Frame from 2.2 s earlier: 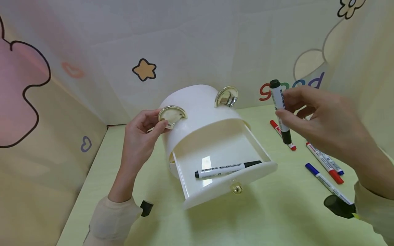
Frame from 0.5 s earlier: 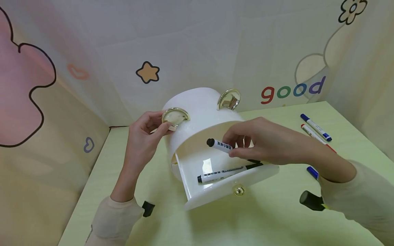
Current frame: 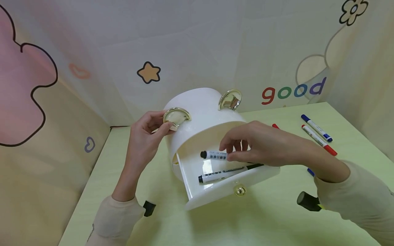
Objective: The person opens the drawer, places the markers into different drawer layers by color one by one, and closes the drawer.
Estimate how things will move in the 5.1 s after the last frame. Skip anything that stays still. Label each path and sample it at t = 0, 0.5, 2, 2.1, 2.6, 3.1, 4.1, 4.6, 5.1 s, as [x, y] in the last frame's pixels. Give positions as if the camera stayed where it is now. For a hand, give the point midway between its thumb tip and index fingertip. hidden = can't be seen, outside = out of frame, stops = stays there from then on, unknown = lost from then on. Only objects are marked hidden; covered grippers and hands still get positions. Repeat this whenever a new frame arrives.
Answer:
black-capped marker: [225, 156] [232, 168] stops
white top drawer with gold knob: [227, 169] [227, 169] [227, 169] [227, 169] [227, 169] [228, 169] [224, 166] [222, 163] [218, 156]
right hand: [226, 154] [231, 151] [267, 163] [262, 171] [243, 189] [237, 192] [231, 188] [228, 177] [224, 163]

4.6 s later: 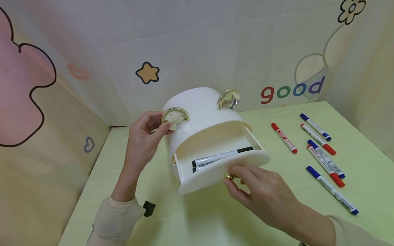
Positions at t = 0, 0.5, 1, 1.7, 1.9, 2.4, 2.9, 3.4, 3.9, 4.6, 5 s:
white top drawer with gold knob: [220, 162] [217, 155] [214, 149] [212, 143] stops
right hand: [227, 177] [222, 162] [219, 155] [215, 148] [215, 147] [215, 146] [223, 153] [219, 159] [216, 161] [218, 162] [220, 164]

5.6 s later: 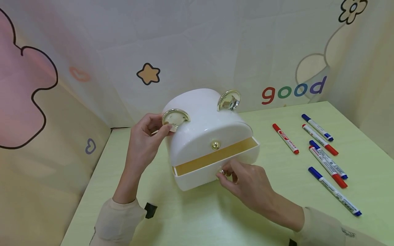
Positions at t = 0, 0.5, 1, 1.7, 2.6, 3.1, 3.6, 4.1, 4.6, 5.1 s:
white middle drawer with gold knob: [217, 167] [220, 170] [222, 174] [224, 177] [226, 181] stops
right hand: [223, 172] [225, 177] [227, 182] [231, 192] [236, 199] [238, 202] [239, 202] [257, 189] [296, 158] [312, 160]

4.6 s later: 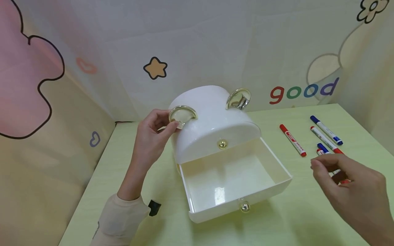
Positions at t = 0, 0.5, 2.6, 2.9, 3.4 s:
blue-capped marker: [344, 198] [344, 198] [347, 165] [337, 138] [307, 126]
right hand: [306, 161] [321, 164] [329, 151] [320, 134] [292, 128]

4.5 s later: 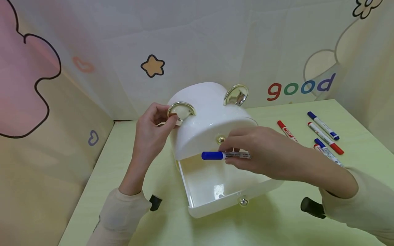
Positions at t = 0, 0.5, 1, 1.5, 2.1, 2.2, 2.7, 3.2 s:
blue-capped marker: [233, 155] [229, 161] [230, 170] [232, 180] [235, 191] stops
right hand: [225, 158] [222, 165] [224, 174] [225, 177] [240, 165] [245, 161] [281, 143] [307, 130]

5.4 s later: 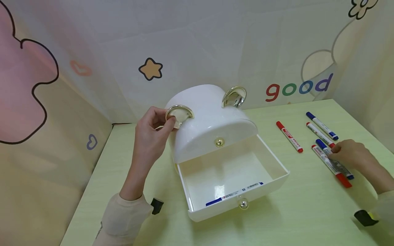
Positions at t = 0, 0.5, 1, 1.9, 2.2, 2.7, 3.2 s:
blue-capped marker: hidden hidden hidden [327, 121] [318, 118] [299, 118] [277, 125]

